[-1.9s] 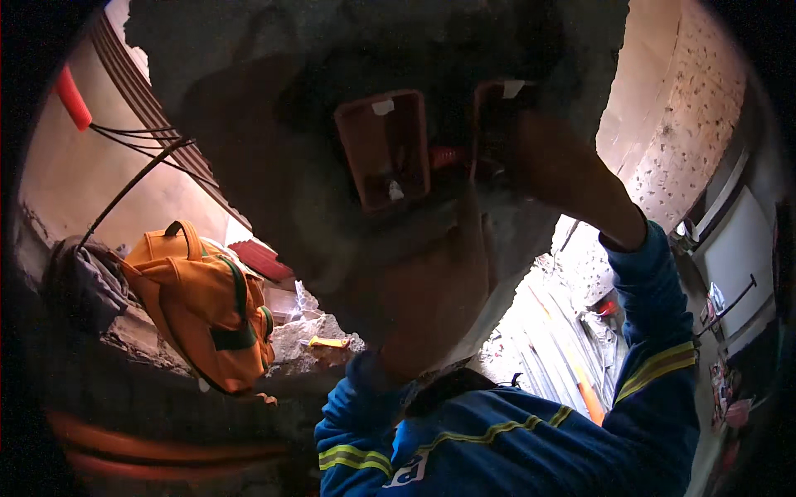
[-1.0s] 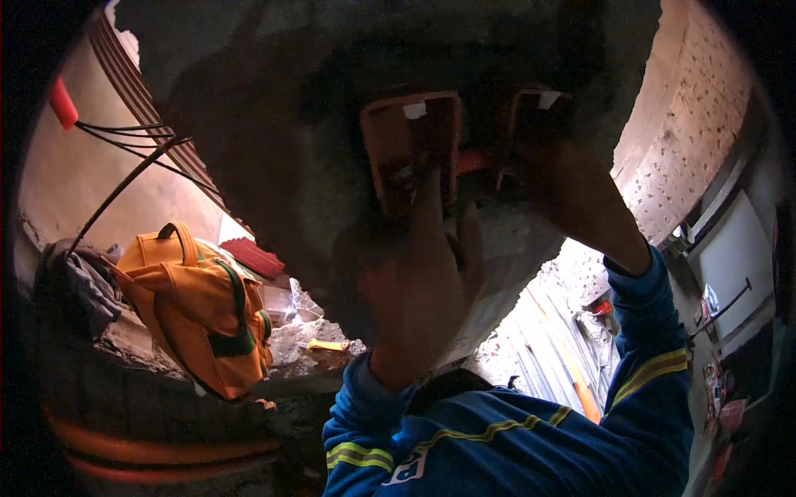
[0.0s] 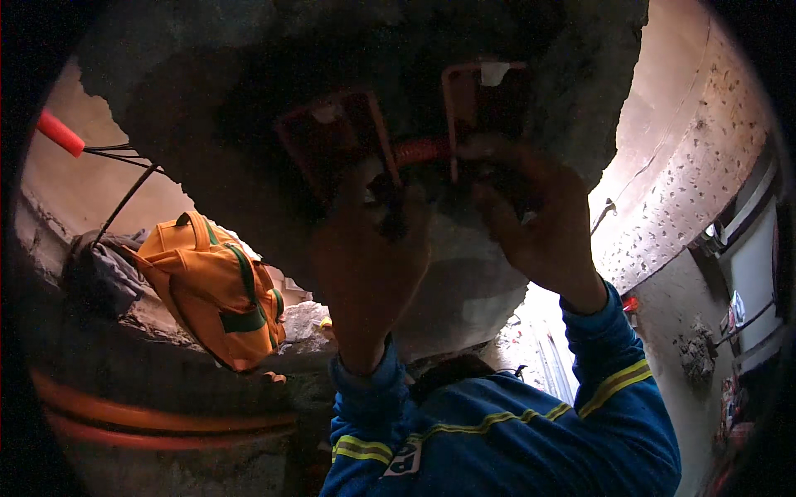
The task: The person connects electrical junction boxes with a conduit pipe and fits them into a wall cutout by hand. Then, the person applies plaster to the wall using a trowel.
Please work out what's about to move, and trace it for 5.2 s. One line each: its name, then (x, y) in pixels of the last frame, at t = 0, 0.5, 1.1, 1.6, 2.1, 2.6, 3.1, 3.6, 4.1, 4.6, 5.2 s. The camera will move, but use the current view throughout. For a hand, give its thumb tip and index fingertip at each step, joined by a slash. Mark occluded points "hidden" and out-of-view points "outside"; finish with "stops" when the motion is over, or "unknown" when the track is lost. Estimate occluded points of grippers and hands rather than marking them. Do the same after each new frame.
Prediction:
orange junction box: (340, 149) (342, 146) (323, 153) (370, 141) (394, 135) (361, 142) (350, 140) (365, 132) (354, 133) (329, 135) (305, 152)
orange junction box: (486, 121) (485, 122) (468, 117) (511, 115) (528, 118) (505, 116) (495, 118) (506, 114) (500, 114) (467, 115) (447, 113)
short orange corrugated conduit: (420, 150) (421, 153) (407, 157) (429, 152) (443, 152) (424, 155) (422, 155) (431, 151) (427, 153) (417, 154) (397, 157)
left hand: (416, 187)/(388, 162) (428, 208)/(403, 169) (419, 192)/(383, 148) (409, 198)/(381, 162) (442, 197)/(412, 159) (418, 179)/(385, 155) (415, 173)/(388, 163) (424, 169)/(394, 162) (418, 170)/(388, 156) (410, 181)/(389, 165) (388, 207)/(375, 172)
right hand: (486, 187)/(471, 147) (504, 190)/(479, 134) (466, 194)/(458, 158) (481, 163)/(470, 141) (502, 151)/(495, 136) (485, 163)/(471, 139) (471, 162)/(460, 134) (493, 154)/(467, 129) (488, 157)/(470, 133) (473, 187)/(467, 155) (437, 178)/(437, 161)

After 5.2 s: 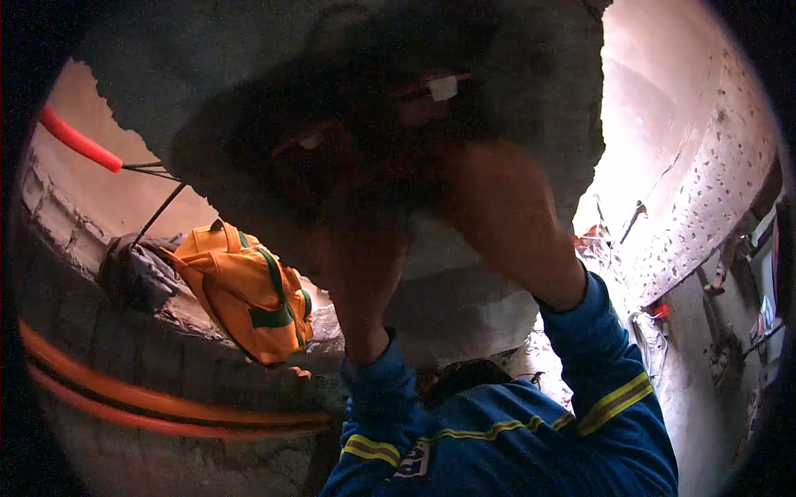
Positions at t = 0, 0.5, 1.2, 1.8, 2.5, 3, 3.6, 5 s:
orange junction box: (320, 164) (337, 152) (367, 160) (367, 160) (360, 142) (318, 149) (316, 146) (412, 123)
orange junction box: (440, 122) (459, 123) (485, 125) (528, 129) (485, 128) (435, 114) (432, 115) (534, 97)
short orange corrugated conduit: (391, 166) (406, 161) (394, 168) (394, 168) hidden hidden hidden (435, 149)
left hand: (395, 211)/(381, 179) (409, 191)/(400, 171) (449, 309)/(439, 277) (418, 357)/(423, 339) (421, 182)/(408, 164) (381, 157)/(374, 137) (388, 160)/(377, 135) (450, 205)/(403, 152)
right hand: (434, 183)/(435, 167) (453, 169)/(455, 147) (450, 187)/(461, 154) (487, 160)/(502, 132) (482, 168)/(475, 134) (441, 164)/(441, 147) (438, 153)/(448, 146) (517, 138)/(521, 125)

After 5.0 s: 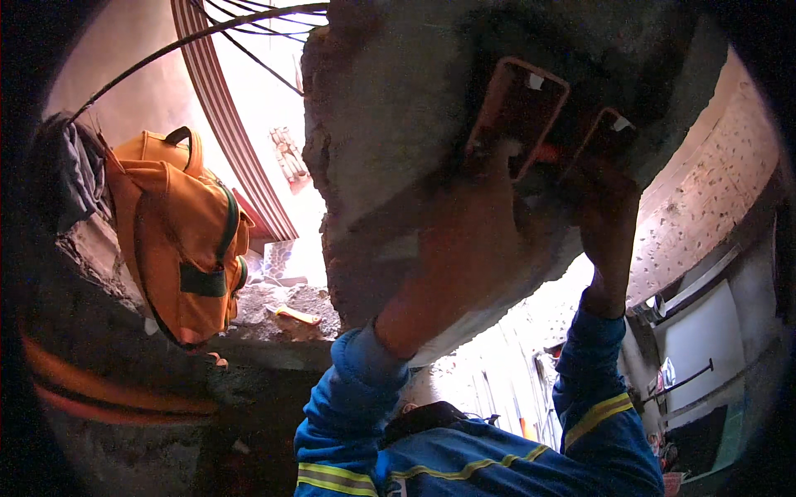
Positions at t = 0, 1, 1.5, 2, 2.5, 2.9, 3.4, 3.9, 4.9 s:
orange junction box: (515, 121) (501, 122) (454, 113) (388, 89) (373, 102) (380, 99) (442, 113) (507, 123) (525, 127)
orange junction box: (597, 152) (593, 152) (561, 148) (548, 136) (535, 136) (543, 134) (556, 142) (593, 145) (610, 146)
short orange corrugated conduit: (547, 154) (551, 156) (527, 152) (508, 145) (487, 144) (494, 145) (507, 148) hidden hidden
left hand: (527, 207)/(499, 141) (527, 211)/(506, 140) (511, 206)/(495, 153) (472, 177)/(462, 137) (452, 168)/(441, 140) (453, 167)/(448, 140) (489, 173)/(485, 152) (501, 194)/(496, 149) (522, 197)/(509, 151)
right hand: (572, 174)/(572, 165) (565, 184)/(562, 162) (541, 196)/(542, 163) (511, 213)/(526, 176) (504, 199)/(503, 171) (508, 204)/(503, 173) (508, 174)/(503, 148) (542, 177)/(534, 150) (549, 174)/(546, 147)

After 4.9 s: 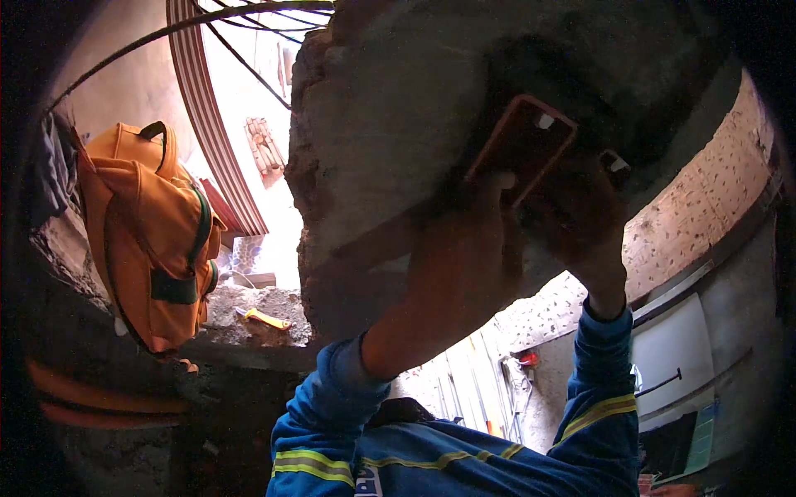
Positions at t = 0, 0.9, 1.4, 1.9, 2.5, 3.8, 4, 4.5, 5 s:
orange junction box: (520, 153) (513, 149) (509, 148) (512, 149) (466, 139) (442, 124) (430, 119) (409, 118) (405, 122)
orange junction box: (602, 176) (597, 178) (595, 177) (598, 177) (567, 183) (538, 162) (520, 156) (499, 145) (513, 139)
short orange corrugated conduit: hidden hidden hidden hidden (515, 181) (489, 170) (476, 165) (452, 161) (457, 157)
left hand: (509, 224)/(502, 176) (508, 203)/(503, 172) (503, 210)/(493, 186) (507, 210)/(498, 176) (502, 204)/(481, 181) (473, 186)/(442, 168) (470, 176)/(440, 155) (442, 185)/(416, 155) (421, 184)/(415, 156)
right hand: (537, 200)/(539, 174) (531, 199)/(530, 178) (521, 194)/(528, 173) (528, 192)/(533, 174) (541, 256)/(560, 211) (494, 264)/(506, 203) (488, 249)/(494, 191) (463, 245)/(468, 202) (483, 249)/(488, 182)

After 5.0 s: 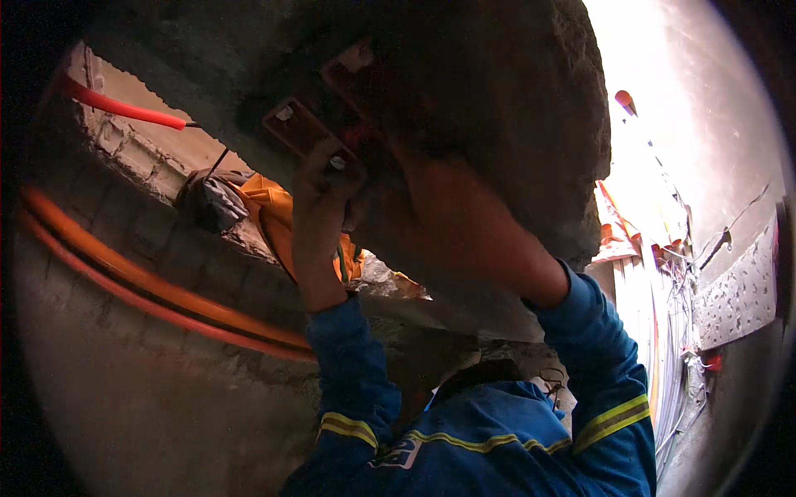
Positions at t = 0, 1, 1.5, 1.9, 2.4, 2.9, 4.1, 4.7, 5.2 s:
orange junction box: (311, 139) (314, 133) (322, 135) (350, 120) (406, 107) (407, 109) (385, 116) stops
orange junction box: (376, 94) (388, 102) (383, 96) (454, 72) (477, 63) (446, 69) (463, 76) (451, 79) (462, 76)
left hand: (357, 161)/(352, 144) (360, 140)/(359, 146) (361, 166)/(362, 142) (392, 158)/(394, 136) (422, 165)/(414, 135) (426, 169)/(417, 129) (405, 169)/(391, 127) (403, 171)/(409, 131) (397, 172)/(406, 129)
right hand: (387, 197)/(381, 139) (396, 200)/(399, 168) (385, 171)/(364, 130) (429, 134)/(410, 119) (457, 126)/(429, 105) (429, 130)/(393, 113) (432, 139)/(404, 123) (414, 126)/(391, 112) (427, 124)/(403, 109)

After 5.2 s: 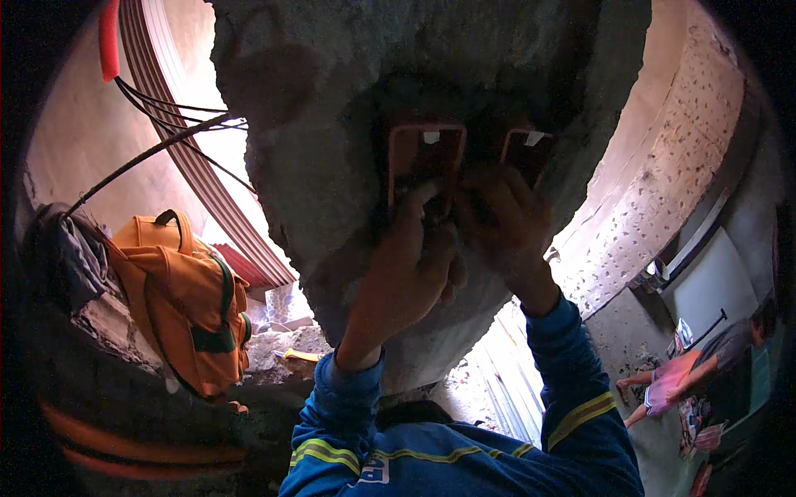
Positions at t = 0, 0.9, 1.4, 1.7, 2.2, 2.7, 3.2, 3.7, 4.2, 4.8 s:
orange junction box: (424, 170) (423, 178) (427, 176) (417, 174) (406, 176) (383, 170) (377, 166) (380, 163) (382, 166) (435, 169)
orange junction box: (524, 165) (524, 169) (527, 169) (519, 171) (510, 174) (485, 165) (476, 162) (478, 161) (489, 161) (528, 157)
short orange corrugated conduit: hidden hidden hidden hidden (459, 189) (439, 187) (432, 184) (436, 181) (441, 184) hidden
left hand: (448, 229)/(445, 190) (447, 239)/(438, 191) (451, 237)/(441, 190) (448, 243)/(438, 191) (449, 220)/(424, 190) (428, 223)/(414, 185) (420, 213)/(418, 191) (429, 210)/(419, 190) (427, 232)/(423, 203) (469, 262)/(452, 214)
right hand: (462, 190)/(465, 173) (461, 196)/(466, 178) (469, 199)/(470, 178) (456, 199)/(460, 180) (490, 227)/(490, 195) (469, 246)/(468, 178) (459, 251)/(460, 183) (464, 247)/(460, 184) (453, 223)/(451, 186) (481, 202)/(471, 177)

